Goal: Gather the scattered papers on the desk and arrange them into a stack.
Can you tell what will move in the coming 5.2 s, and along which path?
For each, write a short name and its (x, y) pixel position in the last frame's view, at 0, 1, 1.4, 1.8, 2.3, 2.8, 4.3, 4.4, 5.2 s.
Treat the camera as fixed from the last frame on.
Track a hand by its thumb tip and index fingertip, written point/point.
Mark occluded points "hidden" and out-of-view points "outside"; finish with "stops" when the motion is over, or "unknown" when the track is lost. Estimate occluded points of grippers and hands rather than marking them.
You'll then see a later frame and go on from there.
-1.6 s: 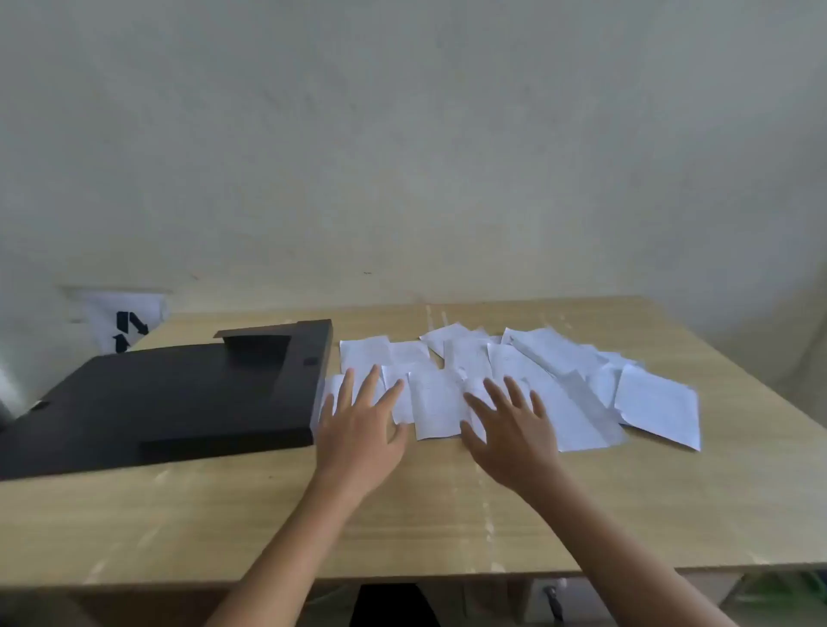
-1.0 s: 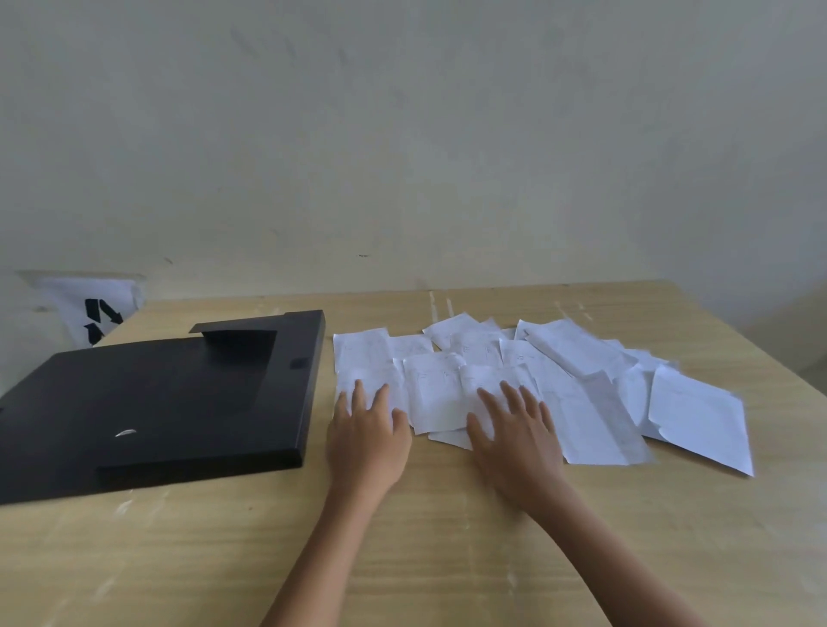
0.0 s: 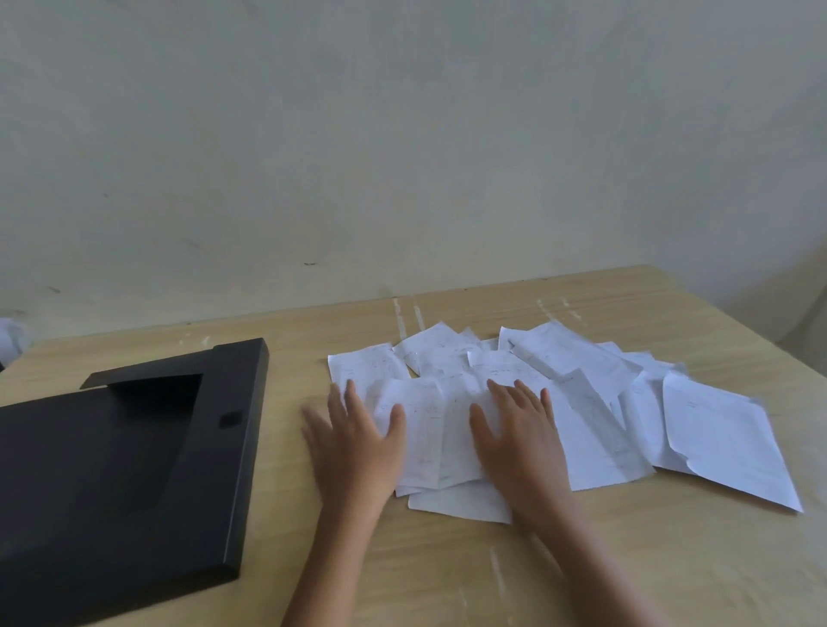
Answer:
stack of white paper slips: (442, 427) (462, 424) (460, 426) (453, 428) (454, 431) (463, 425) (395, 435) (399, 429) (427, 434)
left hand: (393, 401)/(346, 377) (421, 410)/(363, 392) (421, 412)/(360, 391) (395, 417)/(364, 406) (427, 426)/(377, 393) (452, 426)/(400, 414) (358, 419)/(337, 404) (362, 417)/(338, 394) (400, 417)/(374, 389)
right hand: (478, 403)/(493, 376) (519, 404)/(529, 385) (520, 409)/(535, 383) (550, 425)/(538, 385) (505, 430)/(509, 394) (503, 422)/(513, 412) (488, 418)/(493, 421) (478, 422)/(493, 428) (473, 425)/(472, 427)

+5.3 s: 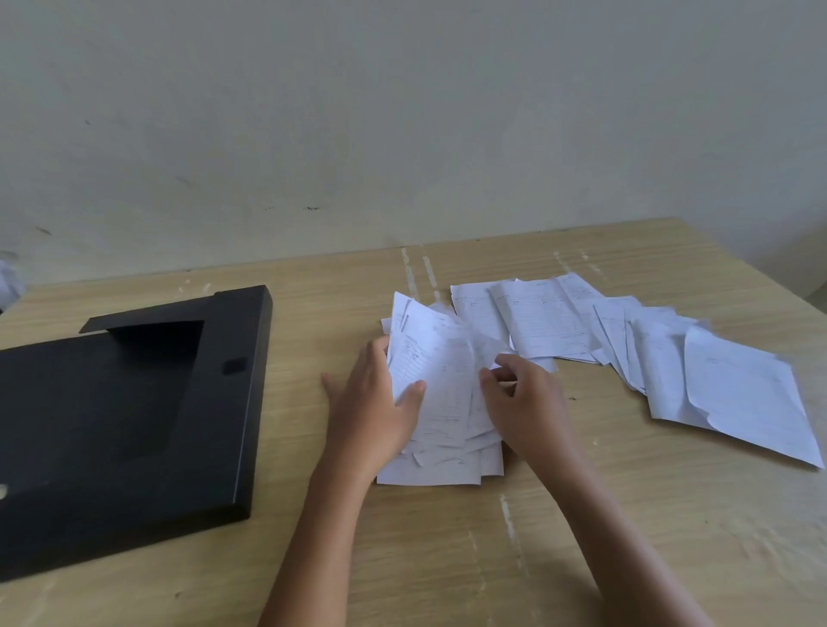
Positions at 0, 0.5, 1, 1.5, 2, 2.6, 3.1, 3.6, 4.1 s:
stack of white paper slips: (439, 388) (450, 384) (450, 389) (447, 376) (430, 300) (433, 327) (429, 328) (417, 318) (428, 338)
left hand: (418, 373)/(390, 340) (431, 371)/(379, 344) (435, 374)/(378, 354) (441, 366)/(392, 348) (412, 312)/(387, 275) (412, 345)/(402, 307) (417, 342)/(407, 313) (405, 339)/(398, 314) (415, 341)/(410, 317)
right hand: (488, 369)/(489, 383) (486, 354)/(509, 336) (475, 360)/(485, 372) (465, 368)/(467, 376) (462, 323)/(462, 297) (459, 329)/(449, 321) (452, 323)/(444, 300) (466, 265)/(465, 264) (409, 306)/(424, 242)

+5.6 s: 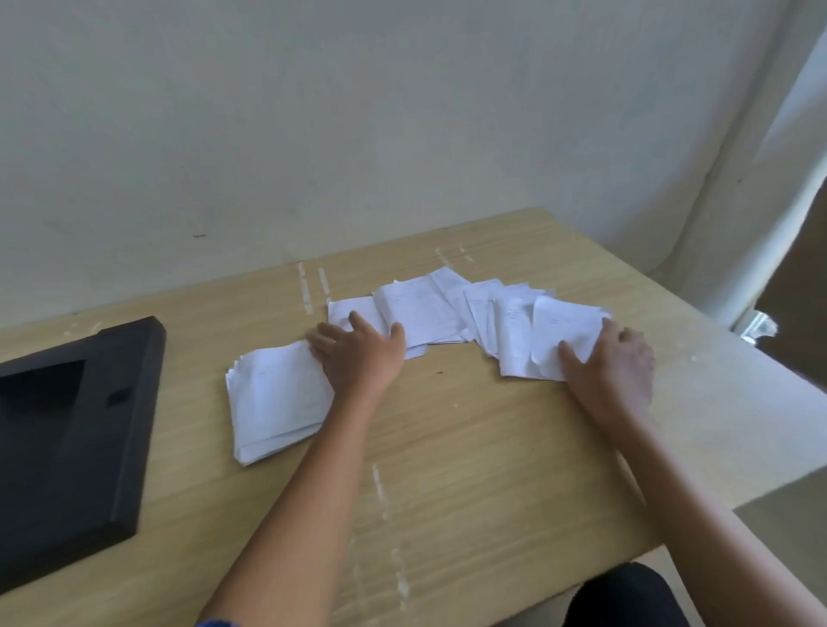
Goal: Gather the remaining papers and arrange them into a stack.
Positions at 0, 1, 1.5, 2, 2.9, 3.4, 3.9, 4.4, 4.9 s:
bunch of white paper slips: (485, 323) (512, 328) (523, 334) (519, 334) (511, 335) (443, 324) (278, 366) hidden hidden
left hand: (394, 326)/(350, 319) (493, 308)/(461, 295) (493, 329)/(469, 310) (492, 339)/(476, 290) (512, 325)/(476, 307) (435, 304)/(398, 288) (281, 341)/(261, 343) (282, 322)/(270, 316) (290, 331)/(292, 322)
right hand: (566, 347)/(606, 330) (563, 324)/(550, 327) (563, 342)/(565, 334) (553, 344)/(554, 352) (530, 347)/(535, 313) (476, 307)/(476, 307) (319, 350)/(332, 357) (292, 452)/(299, 386) (294, 434)/(302, 388)

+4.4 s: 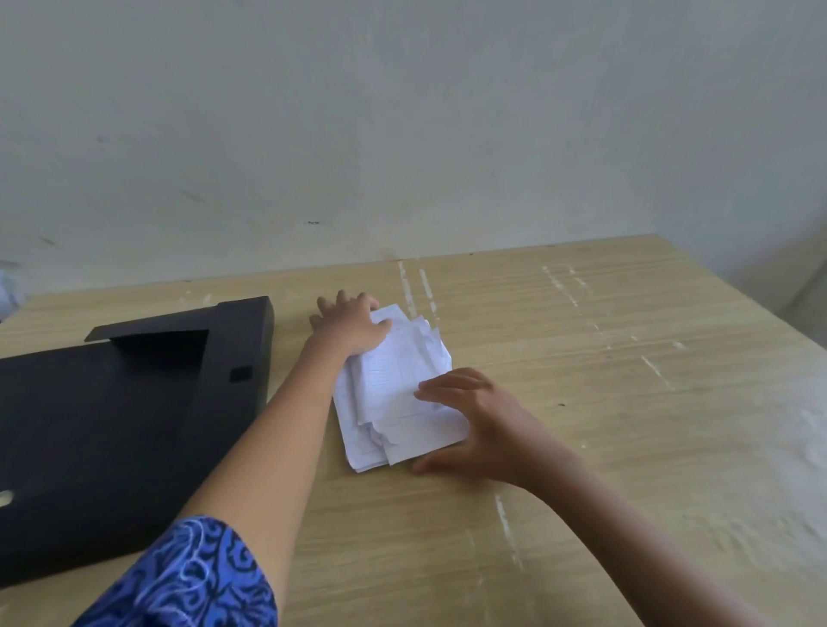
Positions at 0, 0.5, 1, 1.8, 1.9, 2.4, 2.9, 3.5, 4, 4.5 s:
stack of white paper slips: (393, 388) (396, 388) (392, 378) (417, 371) (415, 377) (422, 364) (369, 361) (364, 366) (355, 366) (434, 329)
left hand: (389, 321)/(374, 312) (400, 332)/(397, 323) (375, 371)/(332, 385) (396, 375)/(370, 369) (387, 369)/(367, 374) (403, 348)/(381, 315) (347, 355)/(343, 347) (344, 365)/(342, 358) (339, 367)/(337, 358) (404, 341)/(379, 318)
right hand: (413, 466)/(416, 394) (412, 445)/(418, 396) (435, 389)/(432, 405) (446, 386)/(449, 377) (446, 385)/(449, 377) (450, 375)/(455, 351) (472, 387)/(464, 383) (431, 379)/(451, 368) (422, 378)/(439, 346) (496, 320)/(458, 324)

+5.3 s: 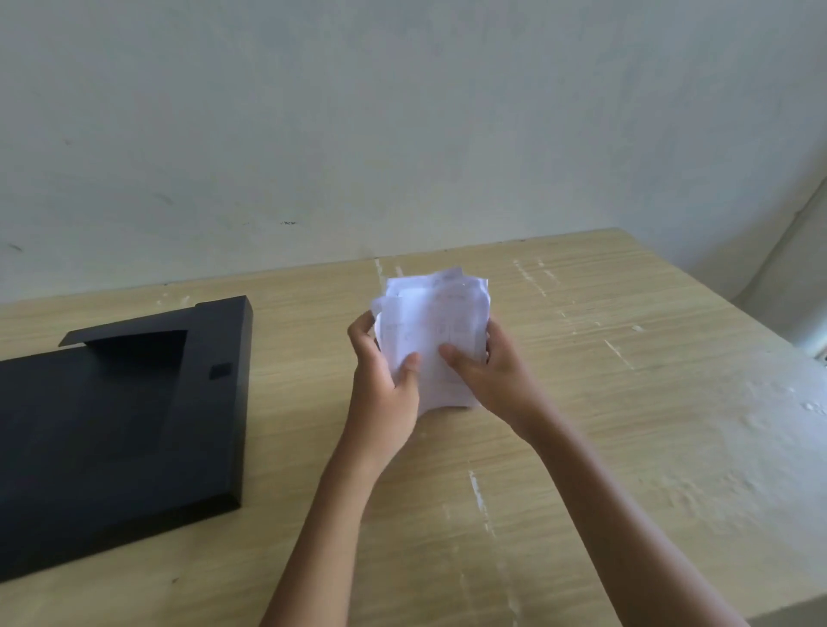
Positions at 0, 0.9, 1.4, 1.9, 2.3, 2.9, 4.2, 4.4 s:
stack of white paper slips: (433, 339) (435, 341) (422, 342) (429, 358) (441, 332) (450, 359) (444, 341) (414, 348)
left hand: (414, 349)/(391, 315) (421, 365)/(418, 348) (424, 364)/(418, 348) (436, 360)/(430, 341) (417, 345)/(405, 344) (427, 351)/(416, 340) (411, 330)/(418, 313) (395, 347)/(388, 340)
right hand: (440, 343)/(450, 319) (456, 331)/(486, 285) (429, 307)/(442, 255) (400, 347)/(404, 301) (433, 301)/(451, 292) (472, 354)/(481, 326) (467, 334)/(472, 328) (445, 334)/(444, 342)

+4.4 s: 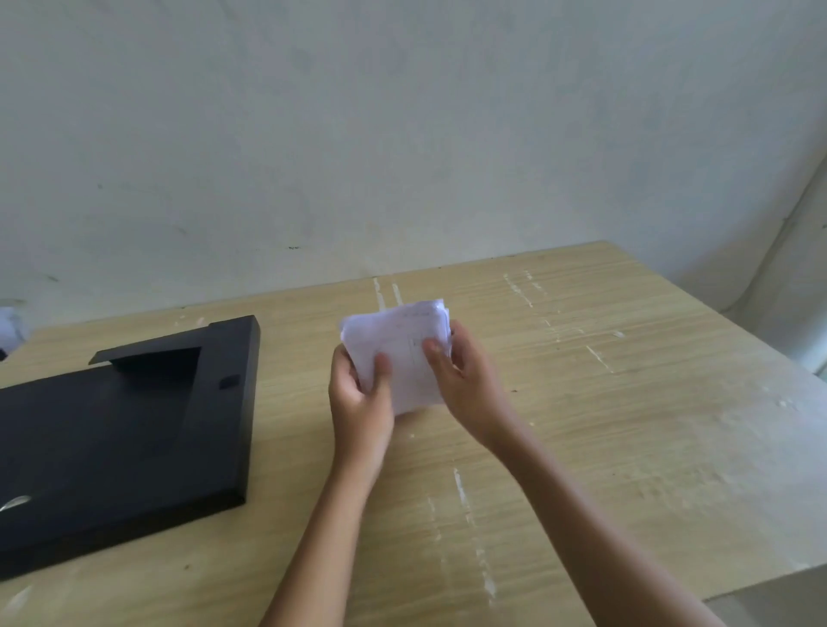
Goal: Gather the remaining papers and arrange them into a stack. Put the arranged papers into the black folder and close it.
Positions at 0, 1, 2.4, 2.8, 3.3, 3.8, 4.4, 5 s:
stack of white paper slips: (399, 356) (391, 365) (102, 383) (99, 414) (145, 419) (144, 417) (121, 432) (121, 432)
black box folder: (129, 440) (129, 440) (129, 440) (129, 440) (129, 440) (129, 440) (129, 440) (180, 396)
left hand: (383, 356)/(377, 349) (395, 383)/(396, 385) (81, 397)/(78, 379) (74, 424)/(72, 435) (150, 415)/(122, 430) (145, 419)/(134, 434) outside outside
right hand: (425, 342)/(427, 350) (388, 341)/(390, 293) (197, 440)/(208, 407) (171, 493)/(196, 431) (172, 493)/(195, 432) (179, 487)/(193, 438) (54, 562)/(61, 497) (62, 565)/(64, 503)

